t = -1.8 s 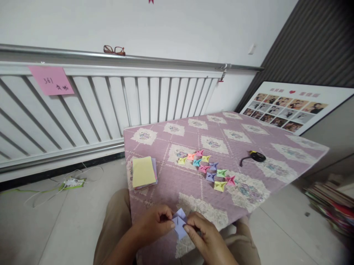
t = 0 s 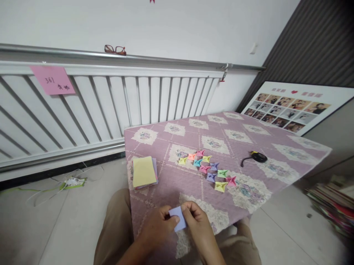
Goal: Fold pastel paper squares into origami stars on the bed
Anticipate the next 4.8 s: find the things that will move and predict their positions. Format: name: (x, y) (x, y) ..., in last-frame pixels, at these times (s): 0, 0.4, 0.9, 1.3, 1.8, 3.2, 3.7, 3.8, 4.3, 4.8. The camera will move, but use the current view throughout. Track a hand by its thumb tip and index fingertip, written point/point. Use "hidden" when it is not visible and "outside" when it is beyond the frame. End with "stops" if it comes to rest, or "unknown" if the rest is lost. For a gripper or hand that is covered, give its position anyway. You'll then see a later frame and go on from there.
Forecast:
right hand: (181, 204)/(182, 213) (181, 202)/(182, 212) (179, 207)/(179, 214) (181, 206)/(180, 207) (183, 235)/(177, 218) (187, 215)/(183, 209) (185, 217)/(182, 214) (185, 216)/(183, 216) (185, 219)/(185, 220) (186, 219)/(184, 223)

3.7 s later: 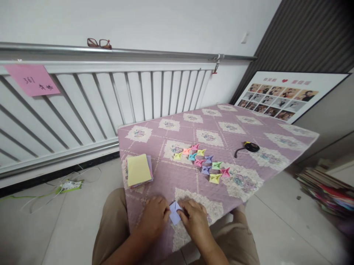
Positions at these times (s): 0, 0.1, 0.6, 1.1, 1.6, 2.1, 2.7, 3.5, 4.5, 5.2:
left hand: (168, 210)/(169, 212) (168, 208)/(169, 206) (170, 210)/(170, 211) (168, 212)/(167, 214) (167, 216)/(168, 215) (169, 227)/(174, 216) (164, 222)/(169, 212) (169, 213)/(169, 206) (169, 210)/(170, 211) (165, 219)/(167, 222)
right hand: (181, 210)/(178, 208) (181, 210)/(180, 210) (181, 213)/(182, 214) (182, 213)/(180, 217) (184, 216)/(178, 216) (189, 224)/(179, 214) (183, 230)/(174, 219) (181, 214)/(181, 210) (180, 212)/(179, 214) (182, 221)/(177, 220)

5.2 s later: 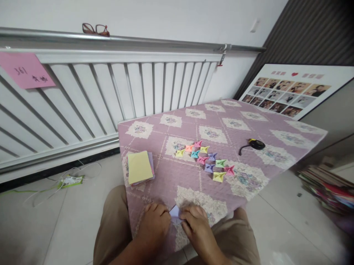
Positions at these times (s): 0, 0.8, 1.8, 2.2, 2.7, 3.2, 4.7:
lavender origami paper: (175, 214) (175, 213) (176, 213) (176, 210) (175, 212) (176, 214) (178, 200)
left hand: (168, 218)/(170, 221) (167, 212)/(167, 217) (169, 212)/(170, 211) (173, 222)/(173, 217) (167, 222)/(170, 215) (169, 215)/(169, 215) (176, 210)/(177, 209)
right hand: (185, 220)/(180, 219) (182, 211)/(185, 219) (185, 211)/(184, 214) (181, 228)/(174, 217) (184, 234)/(174, 220) (179, 219)/(175, 213) (184, 203)/(184, 209)

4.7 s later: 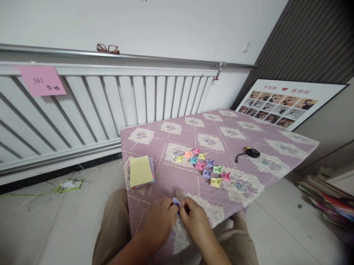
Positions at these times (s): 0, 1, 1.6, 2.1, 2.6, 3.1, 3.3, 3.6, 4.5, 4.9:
lavender origami paper: (177, 202) (177, 209) (179, 213) (180, 214) (180, 213) (175, 219) stops
left hand: (175, 212)/(176, 212) (174, 214)/(174, 216) (174, 212)/(177, 201) (178, 216)/(179, 203) (179, 219)/(180, 223) (171, 229)/(174, 229) (163, 215)/(166, 213) (170, 213)/(170, 213) (169, 212)/(171, 213) (169, 213)/(170, 216)
right hand: (182, 205)/(182, 211) (180, 213)/(180, 220) (179, 210)/(185, 213) (182, 206)/(183, 213) (181, 204)/(181, 212) (176, 210)/(178, 219) (175, 209)/(175, 215) (176, 207)/(175, 211) (178, 214)/(179, 217) (180, 216)/(179, 217)

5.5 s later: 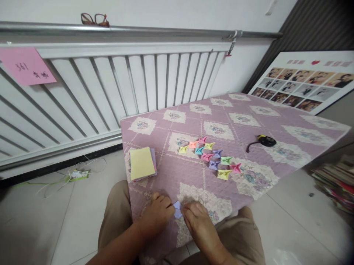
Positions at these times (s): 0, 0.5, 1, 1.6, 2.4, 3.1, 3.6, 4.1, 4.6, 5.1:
left hand: (171, 211)/(171, 212) (175, 222)/(178, 211) (175, 226)/(176, 211) (173, 213)/(174, 215) (172, 211)/(174, 210) (173, 215)/(173, 217) (170, 213)/(170, 217) (169, 211)/(170, 215) (176, 218)/(178, 215) unknown
right hand: (184, 211)/(182, 214) (190, 222)/(180, 213) (183, 225)/(177, 216) (181, 208)/(182, 204) (183, 213)/(182, 210) (184, 213)/(181, 216) (182, 213)/(182, 216) (180, 209)/(184, 216) (183, 209)/(183, 213) unknown

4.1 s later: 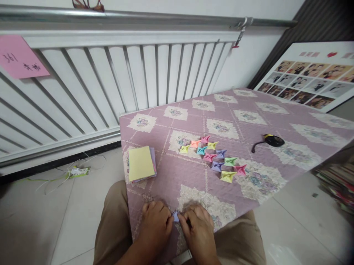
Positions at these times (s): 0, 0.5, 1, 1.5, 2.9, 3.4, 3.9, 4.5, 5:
lavender origami paper: (176, 217) (178, 216) (178, 215) (178, 215) (184, 228) (184, 230) (189, 226) (188, 228) (185, 226)
left hand: (169, 215)/(169, 220) (176, 223)/(178, 220) unknown

